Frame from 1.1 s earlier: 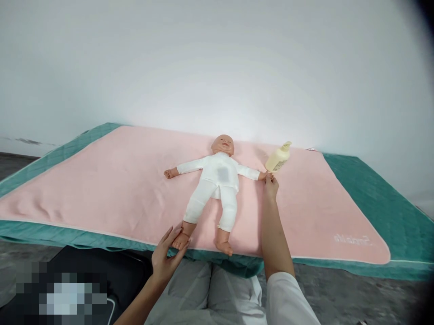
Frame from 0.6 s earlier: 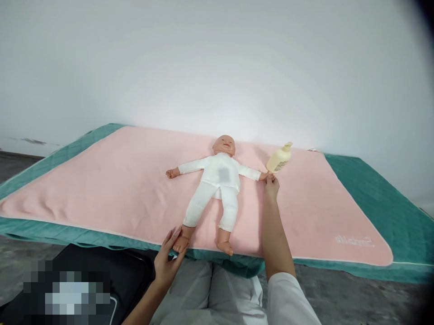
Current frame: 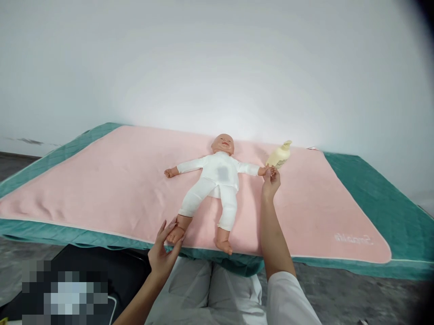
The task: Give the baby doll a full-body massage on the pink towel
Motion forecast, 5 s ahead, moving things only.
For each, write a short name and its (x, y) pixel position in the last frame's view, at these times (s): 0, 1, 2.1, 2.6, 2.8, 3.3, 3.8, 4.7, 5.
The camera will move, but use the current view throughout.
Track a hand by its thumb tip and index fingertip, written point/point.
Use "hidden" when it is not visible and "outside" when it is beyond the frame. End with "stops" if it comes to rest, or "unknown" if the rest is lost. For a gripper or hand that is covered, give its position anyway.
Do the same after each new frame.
left hand: (179, 238)/(173, 226) (209, 189)/(202, 175) (195, 216)/(192, 202) (187, 243)/(185, 232) (187, 244)/(184, 231) (186, 244)/(182, 232) (193, 229)/(187, 217) (210, 205)/(204, 193) (205, 212)/(201, 199)
right hand: (269, 170)/(271, 166) (236, 183)/(232, 178) (266, 169)/(268, 166) (268, 172)/(270, 172) (268, 172)/(270, 172) (269, 172)/(270, 171) (254, 175)/(256, 167) (231, 184)/(227, 181) (238, 181)/(233, 176)

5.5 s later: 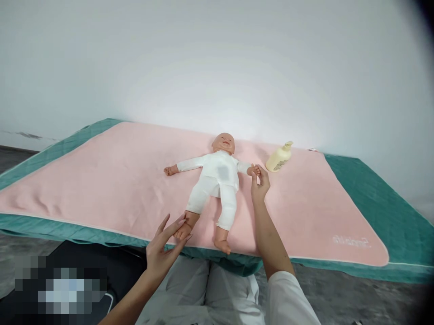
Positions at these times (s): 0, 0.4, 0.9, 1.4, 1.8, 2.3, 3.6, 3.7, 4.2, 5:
left hand: (185, 234)/(182, 221) (179, 242)/(177, 231) (180, 246)/(173, 231) (146, 214)/(156, 204) (168, 177)/(170, 173) (172, 161)/(173, 161) (171, 155)/(174, 156) (170, 154)/(172, 155) (198, 164)/(193, 157) (212, 177)/(216, 172)
right hand: (254, 173)/(257, 166) (267, 169)/(271, 165) (270, 173)/(275, 171) (271, 179)/(281, 174) (250, 215)/(252, 205) (222, 240)/(238, 225) (239, 244)/(250, 237) (242, 244)/(253, 237) (251, 229)/(268, 222) (233, 200)/(243, 190)

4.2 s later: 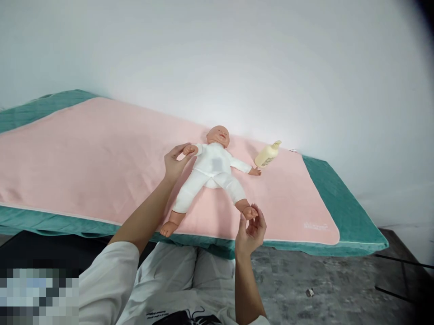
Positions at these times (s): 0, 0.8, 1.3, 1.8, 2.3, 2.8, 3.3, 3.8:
left hand: (194, 153)/(190, 146) (207, 168)/(212, 163) (207, 168)/(210, 163) (182, 147)/(178, 143) (162, 144)/(165, 148) (160, 143)/(164, 148) (182, 149)/(178, 145) (201, 165)/(199, 156)
right hand: (243, 216)/(258, 210) (228, 190)/(239, 181) (232, 194)/(243, 186) (241, 218)/(257, 210) (229, 230)/(239, 219) (227, 230)/(237, 221) (241, 220)/(252, 210) (239, 201)/(250, 193)

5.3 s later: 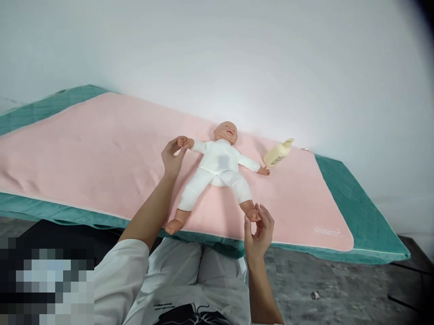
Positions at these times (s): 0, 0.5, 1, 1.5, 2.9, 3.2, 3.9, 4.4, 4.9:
left hand: (187, 146)/(181, 138) (170, 141)/(169, 145) (172, 141)/(171, 144) (184, 144)/(180, 140) (209, 164)/(214, 160) (209, 163)/(213, 159) (171, 139)/(171, 141) stops
right hand: (248, 220)/(259, 208) (235, 230)/(242, 218) (237, 230)/(245, 219) (246, 221)/(261, 216) (239, 194)/(251, 186) (243, 209)/(257, 201) (235, 229)/(248, 219) (233, 228)/(243, 219) (241, 229)/(255, 221)

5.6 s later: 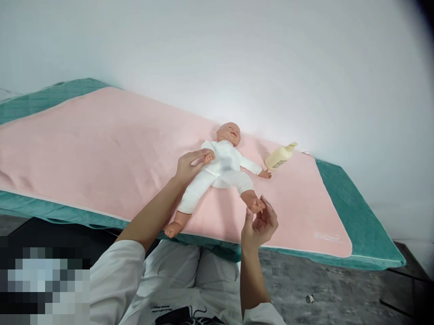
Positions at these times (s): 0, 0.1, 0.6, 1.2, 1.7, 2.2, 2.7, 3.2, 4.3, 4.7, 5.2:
left hand: (208, 160)/(208, 153) (210, 163)/(213, 157) (212, 168)/(219, 165) (209, 163)/(212, 157) (189, 144)/(184, 138) (171, 143)/(173, 140) (170, 144)/(171, 142) (178, 140)/(171, 138) (213, 173)/(217, 164) (211, 169)/(213, 157) (188, 142)/(188, 138)
right hand: (249, 210)/(268, 206) (247, 206)/(265, 201) (239, 195)/(251, 185) (240, 199)/(252, 190) (244, 224)/(258, 213) (237, 235)/(245, 224) (233, 236)/(239, 229) (245, 234)/(256, 228) (237, 194)/(248, 187) (240, 197)/(250, 192) (247, 215)/(261, 208)

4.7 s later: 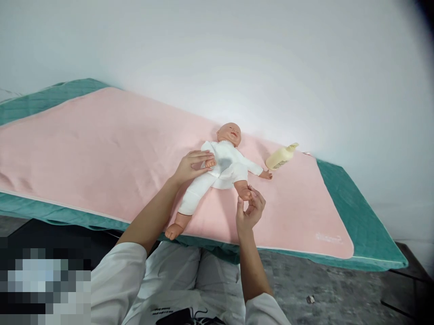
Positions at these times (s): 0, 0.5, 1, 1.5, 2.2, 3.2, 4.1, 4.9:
left hand: (212, 170)/(214, 158) (189, 143)/(188, 138) (167, 137)/(171, 140) (166, 142)/(171, 143) unknown
right hand: (241, 199)/(252, 193) (249, 216)/(263, 210) (244, 235)/(255, 228) (236, 237)/(243, 229) (240, 238)/(248, 230) (251, 209)/(268, 202) (246, 215)/(259, 206) (238, 240)/(244, 231)

